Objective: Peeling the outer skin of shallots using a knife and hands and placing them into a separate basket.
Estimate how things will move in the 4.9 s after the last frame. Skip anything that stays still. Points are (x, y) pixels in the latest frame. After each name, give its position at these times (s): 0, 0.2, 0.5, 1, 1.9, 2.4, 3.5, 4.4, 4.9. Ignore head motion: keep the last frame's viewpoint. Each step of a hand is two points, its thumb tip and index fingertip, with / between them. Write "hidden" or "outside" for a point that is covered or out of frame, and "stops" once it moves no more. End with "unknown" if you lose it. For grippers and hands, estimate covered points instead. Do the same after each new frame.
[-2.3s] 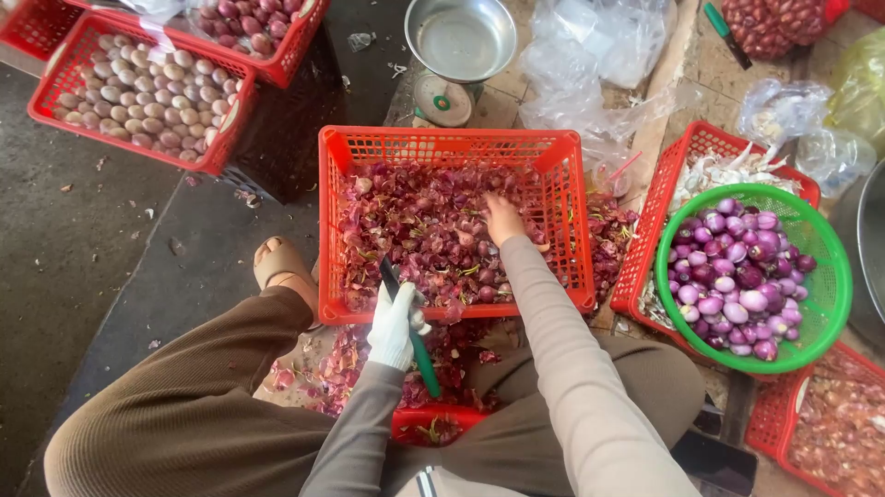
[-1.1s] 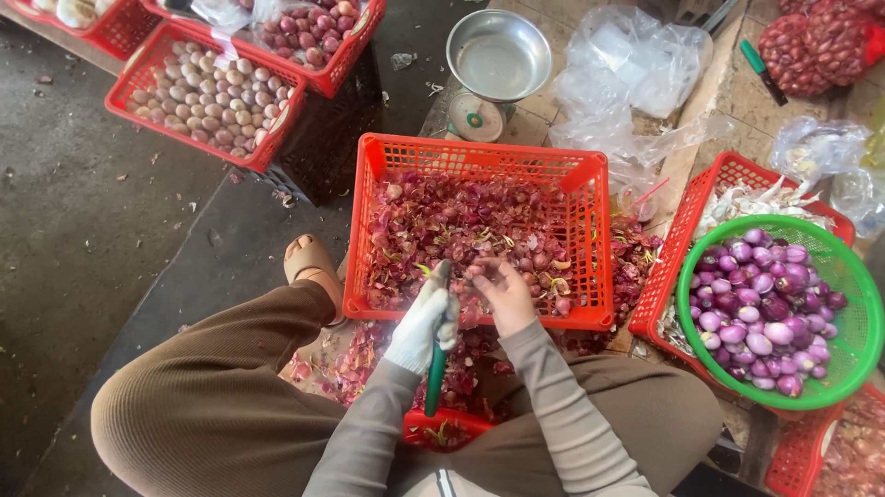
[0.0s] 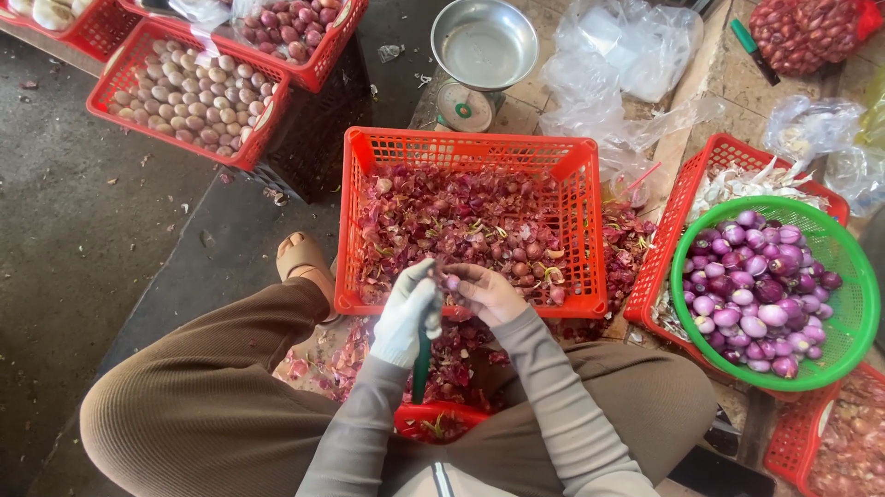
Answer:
green-handled knife: (425, 337) (426, 337) (440, 334) (436, 336) (444, 329) (441, 337) (416, 331) (377, 297) (369, 301)
left hand: (431, 280)/(429, 263) (445, 287)/(421, 249) (452, 293)/(442, 256) (446, 291)/(440, 257) (459, 300)/(450, 259) (453, 295)/(447, 259) (417, 277)/(398, 250) (368, 255)/(358, 248) (364, 257)/(348, 251)
right hand: (453, 281)/(447, 265) (459, 272)/(454, 254) (461, 271)/(461, 255) (460, 268)/(461, 253) (464, 268)/(462, 252) (467, 270)/(467, 253) (668, 262)/(657, 231) (387, 196)/(399, 175) (384, 291)/(368, 258)

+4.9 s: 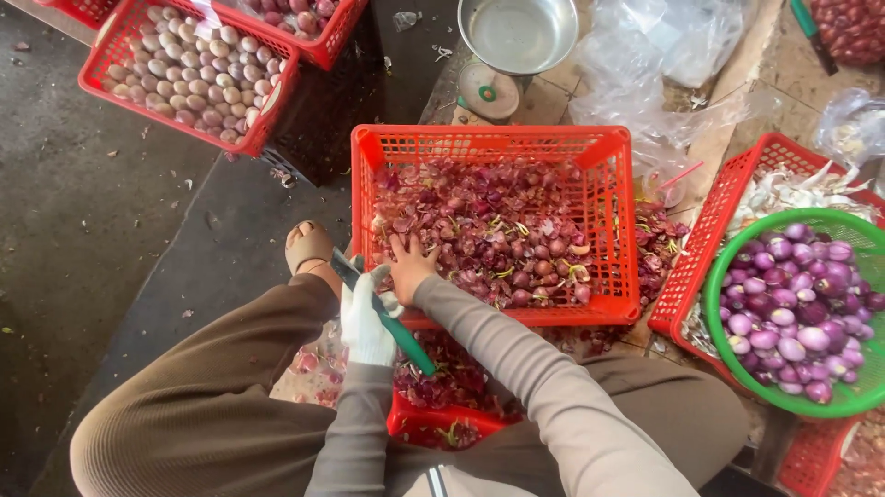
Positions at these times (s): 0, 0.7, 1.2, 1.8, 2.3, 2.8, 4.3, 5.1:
green-handled knife: (382, 313) (396, 319) (431, 362) (433, 377) (423, 370) (454, 357) (453, 365) (444, 369)
sprouted purple shallot: hidden hidden (442, 283) (444, 282) (437, 280) (510, 264) (482, 301) (472, 312)
handful of dry shallot skins: hidden (479, 239) (491, 261) (518, 303) (442, 395) hidden hidden hidden
left hand: (379, 267)/(362, 258) (394, 279)/(381, 265) (442, 301)/(438, 260) (442, 311)/(457, 278) (441, 312)/(442, 273) (473, 339)/(466, 286) (478, 317)/(478, 296) (455, 300)/(459, 302)
right hand: (397, 293)/(381, 257) (473, 235)/(475, 218) (496, 247)/(494, 250) (524, 295)/(513, 282) (443, 424)/(436, 358) (501, 294)/(494, 283) (480, 300)/(479, 288) (469, 317)/(471, 297)

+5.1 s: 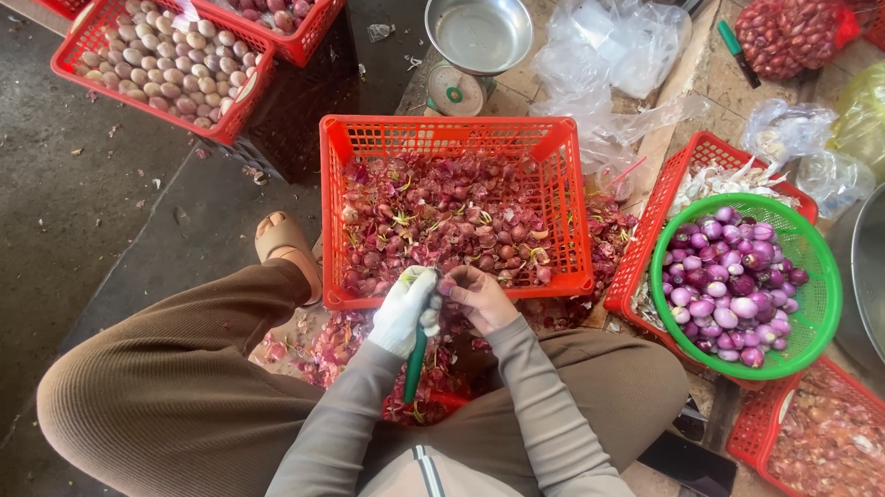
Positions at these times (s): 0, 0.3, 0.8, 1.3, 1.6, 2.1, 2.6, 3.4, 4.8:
green-handled knife: (420, 335) (421, 335) (419, 331) (421, 337) (434, 326) (417, 320) (400, 309) (403, 322) (418, 320)
sprouted purple shallot: (445, 286) (455, 268) (461, 267) (464, 266) (464, 266) (463, 270) hidden hidden hidden
plump purple shallot: hidden hidden hidden hidden hidden hidden hidden (452, 238) (442, 255)
left hand: (430, 270)/(434, 274) (443, 283)/(433, 249) (431, 280)/(429, 248) (449, 292)/(444, 252) (451, 291)/(449, 256) (427, 270)/(420, 242) (392, 256)/(376, 234) (409, 263)/(394, 240) (437, 281)/(424, 243)
right hand: (442, 289)/(444, 272) (459, 269)/(456, 252) (463, 270)/(459, 251) (466, 272)/(467, 255) (463, 273)/(466, 256) (466, 270)/(462, 242) (613, 249)/(628, 224) (448, 253)/(449, 229) (446, 257)/(446, 243)

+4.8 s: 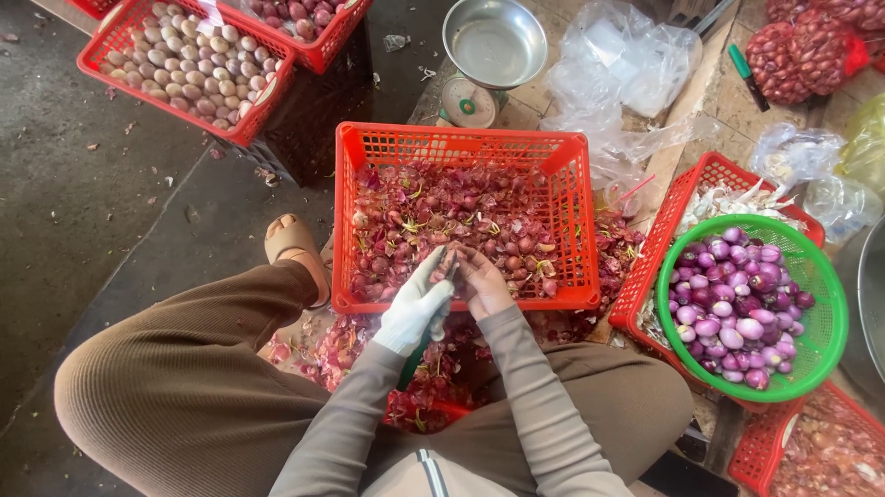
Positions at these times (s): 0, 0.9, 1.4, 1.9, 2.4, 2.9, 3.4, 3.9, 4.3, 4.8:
green-handled knife: (429, 323) (427, 315) (407, 309) (435, 313) (437, 315) (430, 317) (430, 321) (434, 328) (431, 324) (427, 319)
left hand: (449, 285)/(437, 247) (443, 275)/(437, 263) (404, 256)/(395, 240) (451, 286)/(442, 248) (454, 289)/(445, 249) (439, 273)/(433, 241) (441, 275)/(437, 244) (457, 295)/(445, 247) (434, 273)/(436, 250) (429, 269)/(424, 245)

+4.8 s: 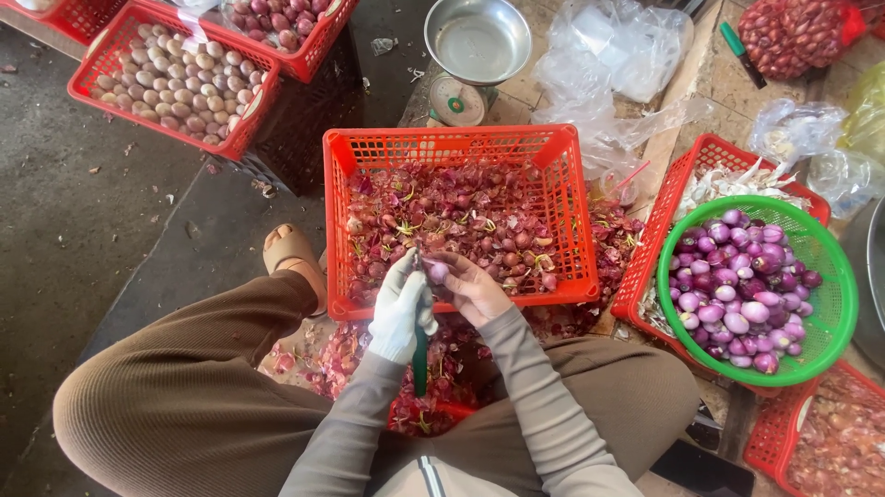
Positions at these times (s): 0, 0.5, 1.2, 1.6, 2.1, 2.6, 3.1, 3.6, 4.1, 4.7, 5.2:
green-handled knife: (419, 323) (419, 323) (426, 329) (430, 328) (411, 320) (405, 318) (396, 315) (394, 318) (413, 329) (409, 330) (391, 318)
plump purple shallot: (438, 272) (447, 254) (451, 260) (450, 263) (498, 240) hidden hidden hidden hidden hidden hidden
round magenta shallot: hidden hidden hidden hidden hidden hidden hidden (446, 228) (449, 255) (432, 271) (441, 272)
left hand: (418, 273)/(412, 249) (433, 283)/(433, 256) (443, 289)/(432, 250) (435, 283)/(423, 250) (400, 269)/(383, 247) (398, 268)/(368, 246) (388, 262)/(357, 249) (386, 266)/(364, 250) (432, 295)/(420, 248) (412, 278)/(414, 267) (396, 269)/(375, 239)
right hand: (439, 273)/(433, 248) (465, 257)/(447, 237) (454, 262)/(463, 249) (446, 269)/(451, 248) (499, 252)/(508, 228) (496, 235)/(487, 219) (465, 203)/(465, 193) (446, 236)/(436, 230) (440, 264)/(444, 246) (437, 268)/(433, 257) (444, 268)/(439, 255)

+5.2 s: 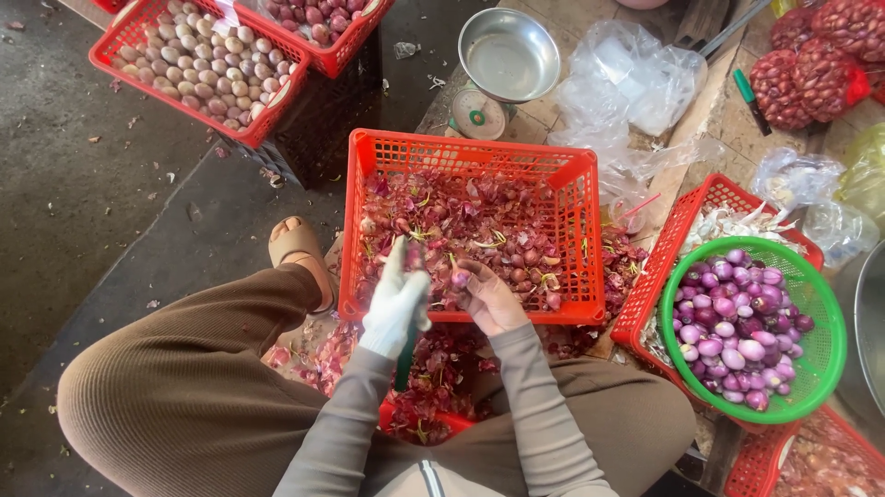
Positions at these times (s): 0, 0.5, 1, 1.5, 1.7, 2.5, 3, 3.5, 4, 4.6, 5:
green-handled knife: (412, 320) (419, 323) (431, 335) (430, 335) (435, 330) (424, 331) (426, 331) (419, 324) (424, 335) (437, 334) (430, 340)
reddish shallot: hidden hidden hidden hidden hidden hidden hidden hidden (520, 260) (474, 277) (466, 282)
left hand: (424, 272)/(401, 239) (434, 281)/(425, 246) (456, 303)/(455, 260) (454, 304)/(449, 260) (453, 292)/(444, 266) (431, 280)/(427, 249) (439, 283)/(431, 247) (428, 274)/(412, 243) (434, 279)/(427, 252) (460, 307)/(455, 261) (445, 291)/(450, 270)
right hand: (463, 275)/(459, 260) (468, 270)/(465, 257) (471, 272)/(463, 256) (464, 277)/(463, 256) (453, 280)/(458, 265) (469, 275)/(462, 255) (476, 270)/(465, 252) (623, 245)/(626, 227) (508, 272)/(514, 264) (471, 274)/(469, 262) (468, 278)/(463, 268)

